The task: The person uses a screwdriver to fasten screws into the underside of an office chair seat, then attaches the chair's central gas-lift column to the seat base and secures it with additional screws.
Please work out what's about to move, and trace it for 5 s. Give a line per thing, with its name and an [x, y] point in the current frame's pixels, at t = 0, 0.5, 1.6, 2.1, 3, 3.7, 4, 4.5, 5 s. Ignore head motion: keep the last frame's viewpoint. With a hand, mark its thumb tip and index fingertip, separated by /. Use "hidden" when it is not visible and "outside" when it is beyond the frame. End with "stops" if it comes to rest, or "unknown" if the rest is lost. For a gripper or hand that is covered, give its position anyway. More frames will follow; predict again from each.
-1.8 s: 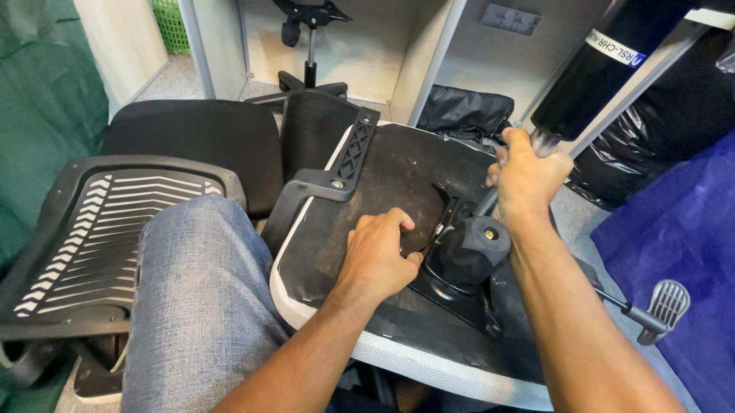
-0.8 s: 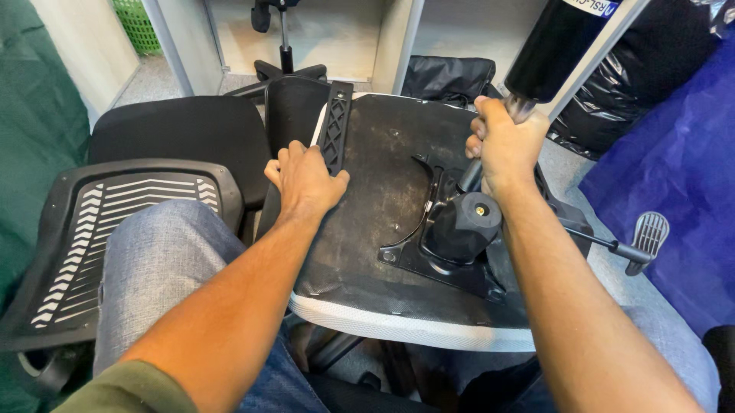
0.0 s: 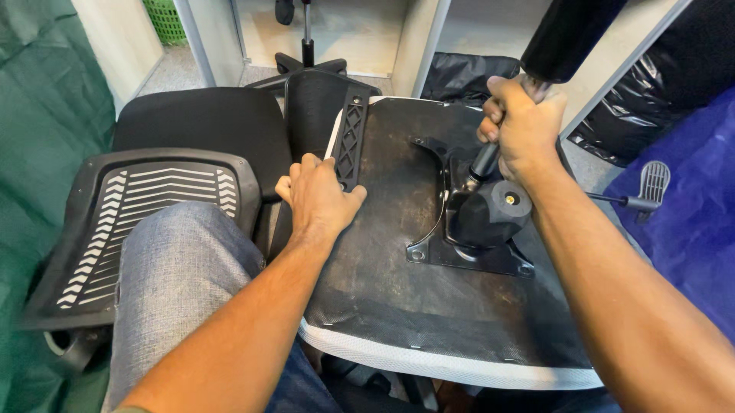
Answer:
white-edged office chair seat with gas-lift column: [450, 224] [448, 227] [458, 235] stops
left hand: [360, 191]/[333, 166] [359, 193]/[330, 166] [352, 188]/[331, 169] [350, 188]/[330, 178] [354, 184]/[340, 176] [420, 237]/[414, 236] [417, 235]/[410, 237] [417, 235]/[413, 235] [422, 233]/[418, 232]
right hand: [494, 79]/[510, 98] [484, 75]/[499, 94] [568, 216]/[596, 223] [564, 236]/[600, 236] [556, 227]/[590, 229] [510, 247]/[510, 240] [504, 251]/[502, 246] stops

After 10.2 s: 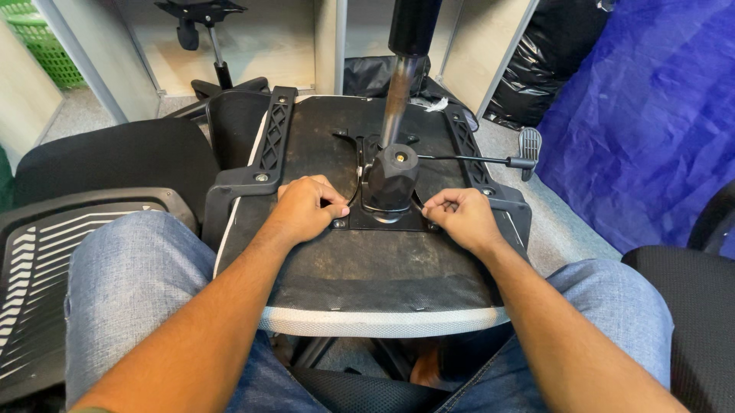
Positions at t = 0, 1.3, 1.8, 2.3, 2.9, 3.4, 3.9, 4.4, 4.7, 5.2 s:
left hand: [346, 211]/[345, 206] [346, 211]/[344, 208] [347, 211]/[344, 208] [349, 200]/[344, 178] [391, 181]/[394, 174] [670, 251]/[674, 240] outside outside outside outside
right hand: [428, 211]/[425, 211] [425, 213]/[425, 211] [424, 212]/[424, 209] [430, 208]/[434, 193] [506, 198]/[509, 180] [686, 259]/[680, 247] outside outside outside outside

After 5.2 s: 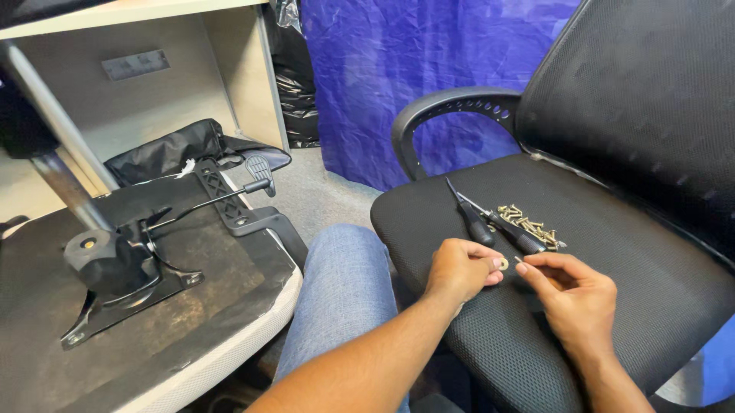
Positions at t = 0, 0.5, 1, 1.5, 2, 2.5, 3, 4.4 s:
large screwdriver with ribbed black handle: [511, 232] [511, 232] [511, 232] [511, 232] [511, 232] [523, 239] [455, 143] [8, 214]
small metal washer: [503, 264] [490, 265] [427, 255] [365, 246] [303, 237] [278, 237] [223, 261] [97, 327]
brass-coloured screw: [518, 260] [494, 265] [428, 255] [364, 245] [300, 236] [276, 237] [220, 261] [92, 327]
left hand: [501, 260]/[501, 257] [489, 262]/[491, 257] [429, 248]/[437, 242] [318, 231]/[324, 230] [292, 237]/[298, 235] [269, 238]/[278, 231] [209, 261]/[221, 253] [81, 328]/[92, 320]
right hand: [524, 269]/[530, 256] [497, 274]/[500, 262] [435, 247]/[434, 235] [322, 229]/[323, 224] [395, 207]/[407, 192] [465, 221]/[475, 203] [473, 150]/[478, 146] [60, 195]/[42, 146]

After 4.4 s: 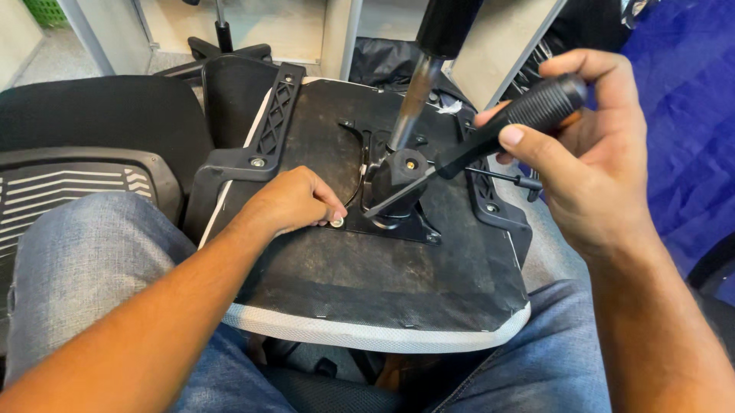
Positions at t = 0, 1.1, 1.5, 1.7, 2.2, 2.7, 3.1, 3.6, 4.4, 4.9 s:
large screwdriver with ribbed black handle: [488, 138] [373, 126] [368, 124] [368, 122] [357, 120] [360, 119] [364, 119] [372, 116] [365, 112] [362, 114]
left hand: [330, 218]/[338, 213] [329, 241]/[336, 223] [337, 228]/[341, 218] [335, 227]/[336, 221] [337, 226]/[337, 222] [337, 226]/[339, 218] [338, 226]/[342, 219] [339, 228]/[339, 221] [339, 235]/[340, 220] [338, 234]/[338, 222]
right hand: [512, 133]/[551, 69] [385, 136]/[403, 71] [382, 137]/[395, 67] [383, 134]/[401, 67] [372, 127]/[388, 61] [369, 129]/[386, 66] [363, 124]/[369, 60] [377, 112]/[380, 47] [371, 109]/[374, 42] [366, 111]/[368, 43]

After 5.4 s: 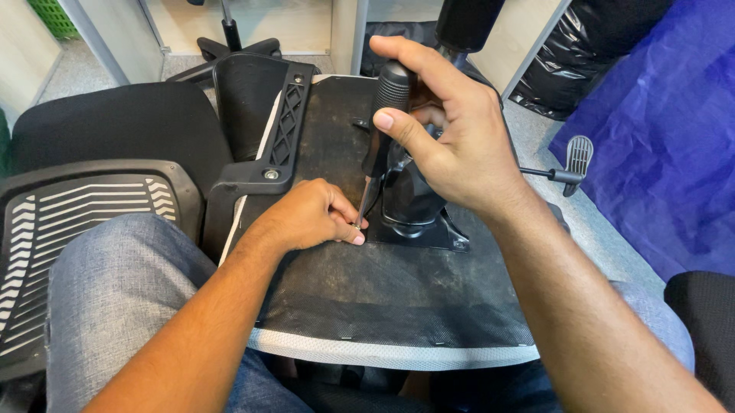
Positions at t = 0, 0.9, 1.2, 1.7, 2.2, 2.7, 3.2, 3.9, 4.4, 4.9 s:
right hand: [375, 116]/[377, 42] [393, 117]/[396, 47] [384, 121]/[391, 52] [385, 118]/[391, 54] [371, 118]/[378, 54] [377, 109]/[390, 42] [363, 138]/[369, 53] [364, 106]/[356, 46] [384, 97]/[371, 45] [380, 101]/[384, 57]

